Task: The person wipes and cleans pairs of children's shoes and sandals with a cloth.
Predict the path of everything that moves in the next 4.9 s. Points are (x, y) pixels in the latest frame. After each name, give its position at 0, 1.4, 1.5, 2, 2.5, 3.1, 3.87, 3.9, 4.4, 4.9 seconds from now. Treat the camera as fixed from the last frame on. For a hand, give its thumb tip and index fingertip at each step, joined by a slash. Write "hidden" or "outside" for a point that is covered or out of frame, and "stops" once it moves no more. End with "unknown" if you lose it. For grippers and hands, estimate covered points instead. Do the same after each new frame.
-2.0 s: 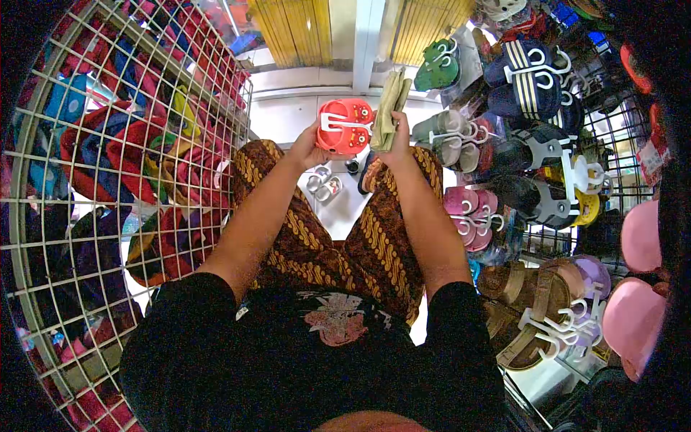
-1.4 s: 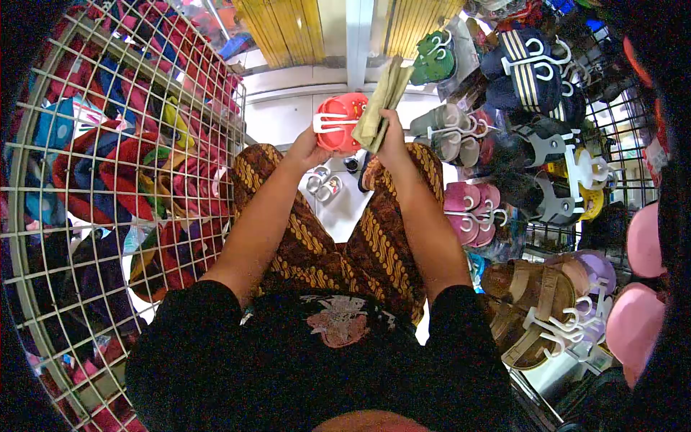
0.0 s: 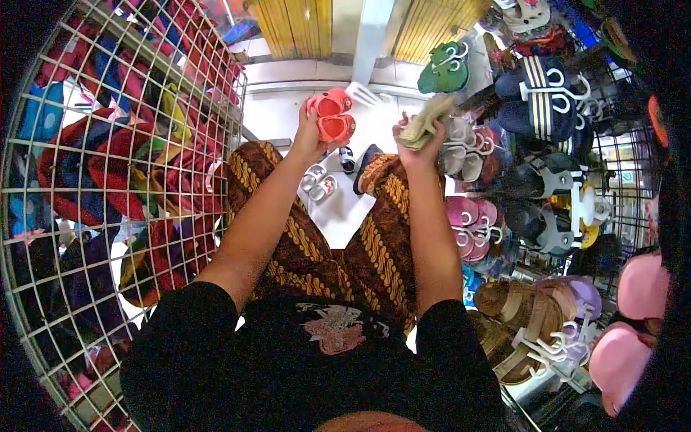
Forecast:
pair of coral-red children's clogs: (331, 116) (319, 91) (316, 90) (337, 101) (348, 113) (372, 259) (384, 303) (383, 301) (392, 289) (401, 283)
folded khaki cloth: (424, 122) (389, 118) (392, 118) (375, 105) (386, 105) (421, 237) (413, 277) (412, 277) (420, 292) (424, 291)
left hand: (313, 103)/(318, 98) (289, 83)/(313, 81) (287, 85)/(310, 81) (311, 93)/(338, 92) (323, 105)/(338, 98) (388, 231)/(390, 221) (386, 287)/(403, 260) (387, 286)/(403, 260) (386, 284)/(400, 271) (401, 292)/(409, 265)
right hand: (439, 120)/(416, 113) (391, 112)/(383, 116) (395, 112)/(387, 116) (382, 103)/(365, 109) (392, 105)/(376, 107) (425, 246)/(403, 239) (408, 313)/(438, 284) (404, 313)/(432, 282) (415, 320)/(436, 292) (421, 302)/(440, 284)

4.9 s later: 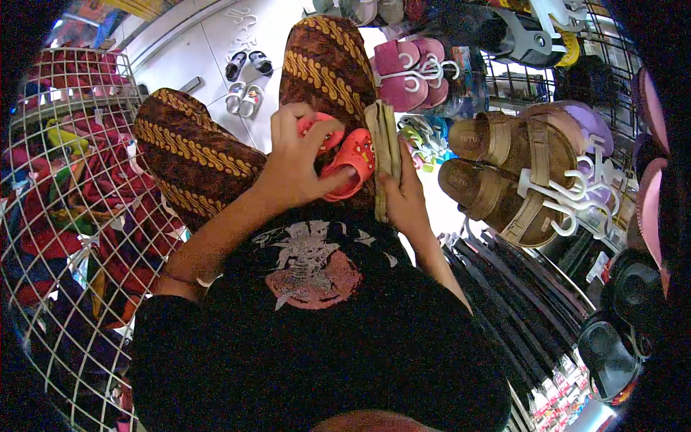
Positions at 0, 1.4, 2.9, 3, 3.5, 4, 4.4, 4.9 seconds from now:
pair of coral-red children's clogs: (340, 154) (330, 133) (322, 127) (316, 114) (335, 134) (336, 133) (326, 117) (338, 120)
folded khaki cloth: (382, 154) (370, 140) (365, 133) (343, 153) (380, 124) (393, 135) (360, 155) (394, 128)
left hand: (346, 166)/(340, 129) (343, 186)/(334, 162) (342, 188)/(337, 157) (342, 183)/(338, 155) (337, 188)/(332, 157) (349, 184)/(338, 167) (355, 181)/(344, 148) (342, 167)/(330, 143)
right hand: (383, 169)/(400, 140) (383, 178)/(398, 134) (385, 179)/(392, 130) (377, 181)/(374, 133) (389, 168)/(403, 122) (395, 180)/(416, 128) (408, 196)/(396, 146) (376, 168)/(407, 127)

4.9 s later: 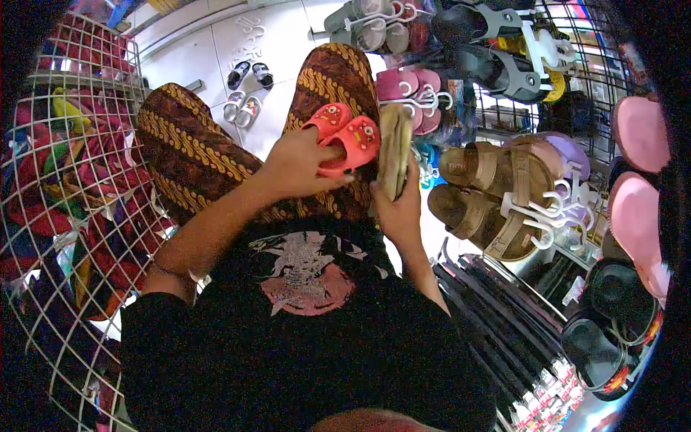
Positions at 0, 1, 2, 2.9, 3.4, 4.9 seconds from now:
pair of coral-red children's clogs: (344, 137) (286, 96) (293, 100) (310, 106) (344, 100) (281, 99)
folded khaki cloth: (394, 149) (344, 86) (344, 130) (349, 138) (321, 135) (382, 108)
left hand: (344, 180)/(333, 158) (236, 70)/(279, 60) (247, 81)/(299, 75) (270, 105)/(302, 105) (299, 122)/(320, 135) (288, 140)/(272, 104)
right hand: (375, 185)/(406, 149) (349, 125)/(369, 80) (365, 176)/(363, 133) (376, 186)/(375, 141) (360, 177)/(370, 126) (359, 149)/(382, 113)

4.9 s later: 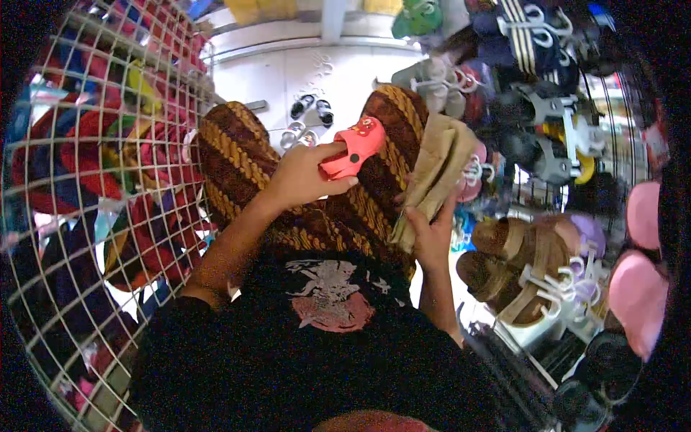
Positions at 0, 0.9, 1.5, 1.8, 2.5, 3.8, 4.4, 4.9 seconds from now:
pair of coral-red children's clogs: (352, 148) (340, 148) (338, 146) (357, 150) (370, 171) (374, 169) (372, 167) (372, 162)
folded khaki cloth: (435, 175) hidden hidden (564, 299) (416, 180) (422, 185) (404, 192) (388, 194)
left hand: (351, 186)/(342, 150) (344, 177)/(335, 150) (343, 176)/(337, 147) (353, 190)/(354, 161) (363, 209)/(369, 180) (367, 209)/(362, 173) stops
right hand: (409, 208)/(434, 179) (445, 201)/(466, 169) (453, 205)/(473, 173) (444, 195)/(464, 164) (402, 201)/(424, 187) (406, 203)/(424, 193) (405, 206)/(415, 196) (396, 207)/(408, 195)

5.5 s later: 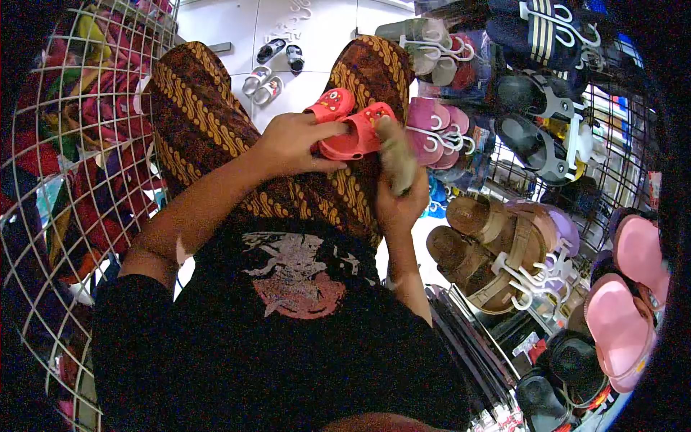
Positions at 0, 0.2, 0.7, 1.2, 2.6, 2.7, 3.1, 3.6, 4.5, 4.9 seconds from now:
pair of coral-red children's clogs: (349, 124) (350, 122) (354, 119) (354, 117) (365, 160) (356, 157) (361, 157) (365, 142) (353, 120) (354, 119)
folded khaki cloth: (396, 154) (371, 169) (351, 175) (354, 171) (418, 179) (401, 178) (412, 171) (413, 175) (398, 163) (418, 152)
left hand: (335, 167)/(342, 129) (334, 166)/(340, 130) (334, 165)/(340, 129) (332, 164)/(341, 126) (332, 195)/(348, 181) (333, 192)/(347, 179) (332, 188)/(343, 178) (348, 186)/(352, 160) (335, 163)/(341, 137) (336, 161)/(338, 135)
right hand: (383, 170)/(402, 161) (377, 179)/(394, 166) (368, 180)/(382, 168) (362, 180)/(390, 161) (405, 186)/(415, 195) (389, 193)/(412, 193) (397, 185)/(422, 191) (398, 184)/(411, 189) (390, 166)/(400, 168) (401, 158)/(407, 157)

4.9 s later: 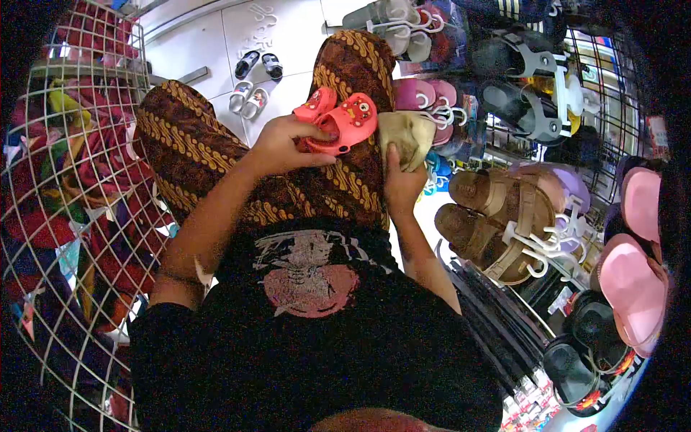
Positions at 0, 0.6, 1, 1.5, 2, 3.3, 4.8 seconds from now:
pair of coral-red children's clogs: (336, 120) (335, 120) (336, 121) (328, 127) (336, 139) (334, 139) (321, 136)
folded khaki cloth: (407, 136) (376, 155) (400, 131) (387, 141) (401, 141) (384, 159) (398, 137)
left hand: (327, 165)/(324, 138) (324, 158)/(322, 138) (326, 163)/(328, 136) (322, 172)/(318, 117) (337, 167)/(333, 114) (331, 162)/(332, 132) (286, 107)/(312, 102)
right hand: (391, 146)/(398, 144) (369, 163)/(390, 156) (386, 142)/(405, 135) (381, 151)/(401, 145) (390, 158)/(413, 152) (378, 179)/(399, 168) (378, 153)/(403, 147)

